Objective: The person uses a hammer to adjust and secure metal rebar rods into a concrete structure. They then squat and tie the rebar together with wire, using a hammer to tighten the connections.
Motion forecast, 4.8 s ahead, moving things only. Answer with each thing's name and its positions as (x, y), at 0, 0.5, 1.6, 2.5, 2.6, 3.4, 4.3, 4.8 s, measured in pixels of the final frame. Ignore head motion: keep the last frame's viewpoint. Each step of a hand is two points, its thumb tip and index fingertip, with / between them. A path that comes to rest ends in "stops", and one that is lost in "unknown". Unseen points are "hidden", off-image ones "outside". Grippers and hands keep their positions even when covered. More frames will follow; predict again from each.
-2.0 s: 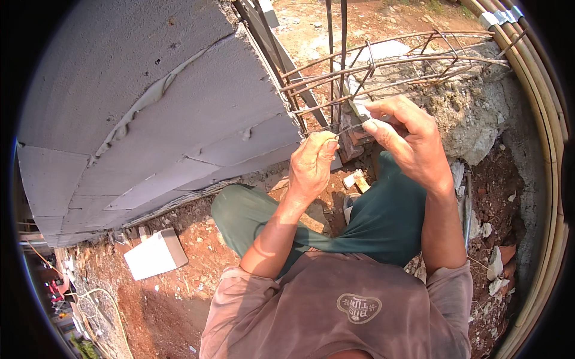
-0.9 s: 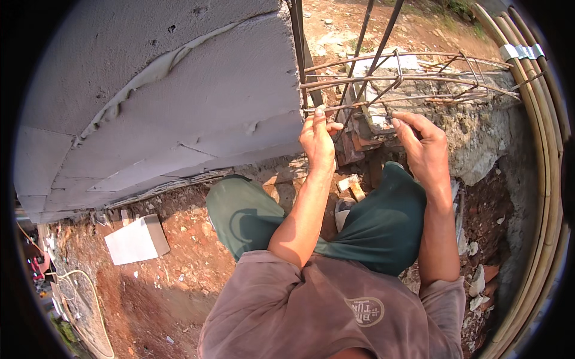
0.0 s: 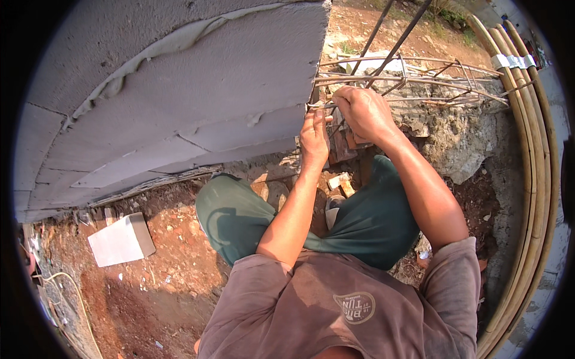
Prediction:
left hand: (318, 110)/(324, 114) (321, 106)/(326, 114) (322, 114)/(327, 118) (323, 115)/(334, 121) (323, 115)/(333, 121) (325, 100)/(328, 118) (319, 113)/(323, 120) (324, 117)/(328, 117)
right hand: (340, 100)/(341, 100) (337, 104)/(337, 104) (335, 105)/(336, 105) (334, 112)/(334, 104) (333, 111)/(334, 104) (334, 103)/(332, 93) (338, 105)/(330, 101) (332, 108)/(327, 103)

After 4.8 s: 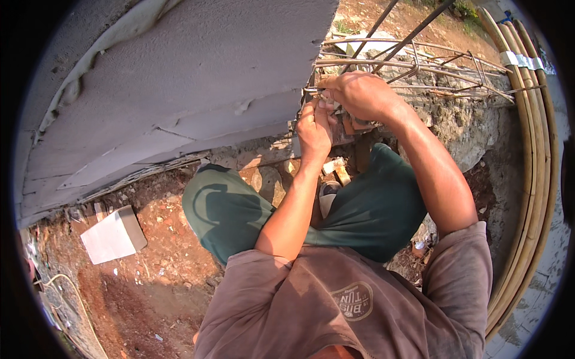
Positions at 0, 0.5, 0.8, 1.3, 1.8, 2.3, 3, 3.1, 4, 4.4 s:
thin tie wire: (319, 93) (326, 94) (328, 95) (328, 97) (323, 99) (326, 98) (325, 95) (326, 95) (310, 101) hidden
left hand: (323, 101)/(326, 101) (321, 98)/(331, 103) (319, 102)/(327, 110) (327, 117)/(325, 102) (323, 111)/(319, 107) (324, 103)/(325, 108) (318, 97)/(334, 105) (320, 93)/(335, 103) (307, 105)/(311, 120) (319, 88)/(327, 93)
right hand: (333, 92)/(326, 86) (340, 91)/(345, 93) (336, 115)/(334, 105) (349, 115)/(338, 100) (339, 92)/(336, 87) (330, 119)/(329, 106) (335, 112)/(330, 98) (339, 112)/(332, 103) (404, 104)/(400, 98) (406, 77)/(409, 63)

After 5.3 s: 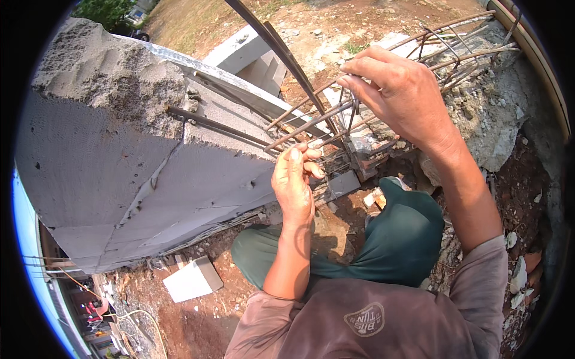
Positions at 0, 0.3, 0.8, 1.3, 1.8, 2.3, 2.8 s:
left hand: (292, 153)/(303, 146) (310, 193)/(318, 189) (307, 182)/(313, 181) (338, 154)/(330, 139) (330, 150)/(327, 139) (331, 152)/(329, 141) (282, 200)/(280, 192)
right hand: (351, 83)/(355, 74) (379, 58)/(384, 46) (373, 58)/(380, 54) (373, 59)/(382, 53) (371, 60)/(377, 52) (376, 64)/(375, 49) (335, 252)/(335, 231)

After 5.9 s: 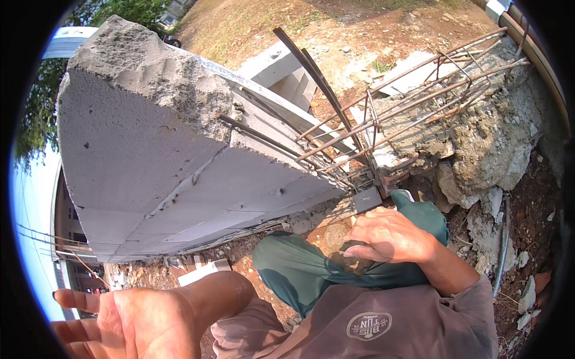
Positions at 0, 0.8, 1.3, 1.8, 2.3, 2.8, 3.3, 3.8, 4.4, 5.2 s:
right hand: (352, 255)/(353, 239) (353, 217)/(358, 218) (422, 234)/(423, 233) (491, 301)/(486, 312) (411, 353)/outside outside outside outside outside (414, 250)/(427, 241)

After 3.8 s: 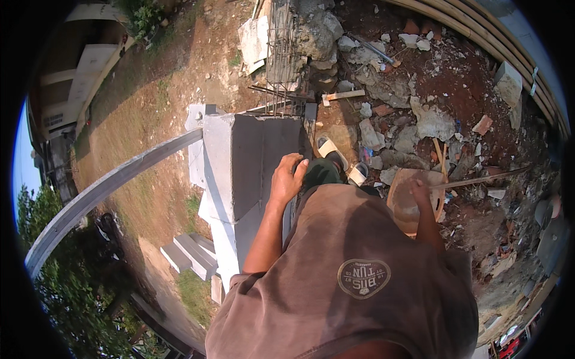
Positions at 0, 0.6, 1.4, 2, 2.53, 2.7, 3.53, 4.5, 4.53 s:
wooden-handled hammer: (342, 95) (342, 95) (342, 95) (340, 103) (391, 120) (420, 148) (436, 201) (419, 203) (416, 207)
left hand: (305, 161)/(300, 156) (315, 137)/(309, 141) (332, 168)/(317, 156) (334, 165)/(321, 154) (334, 163)/(325, 160) (328, 161)/(319, 161) (305, 176)/(299, 179) (402, 115)/(396, 110) (384, 115)/(379, 110)
right hand: (411, 181)/(409, 184) (393, 174)/(391, 178) (353, 99)/(353, 90) (353, 107)/(352, 99) (388, 137)/(392, 134) (414, 162)/(417, 160) (425, 200)/(427, 201) (408, 217)/(409, 221) (403, 218)/(403, 223)

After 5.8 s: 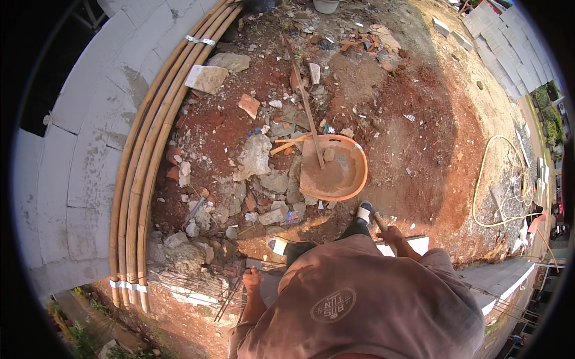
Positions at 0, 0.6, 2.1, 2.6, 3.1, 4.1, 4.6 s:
wooden-handled hammer: (381, 223) (434, 206) hidden (410, 4) outside outside outside
left hand: (253, 266)/(256, 270) (311, 230)/(308, 230) (330, 36)/(327, 43) (315, 12)/(314, 16) outside outside outside
right hand: (377, 235)/(385, 236) (429, 216)/(431, 219) (427, 76)/(431, 81) (405, 3)/(408, 6) outside outside outside

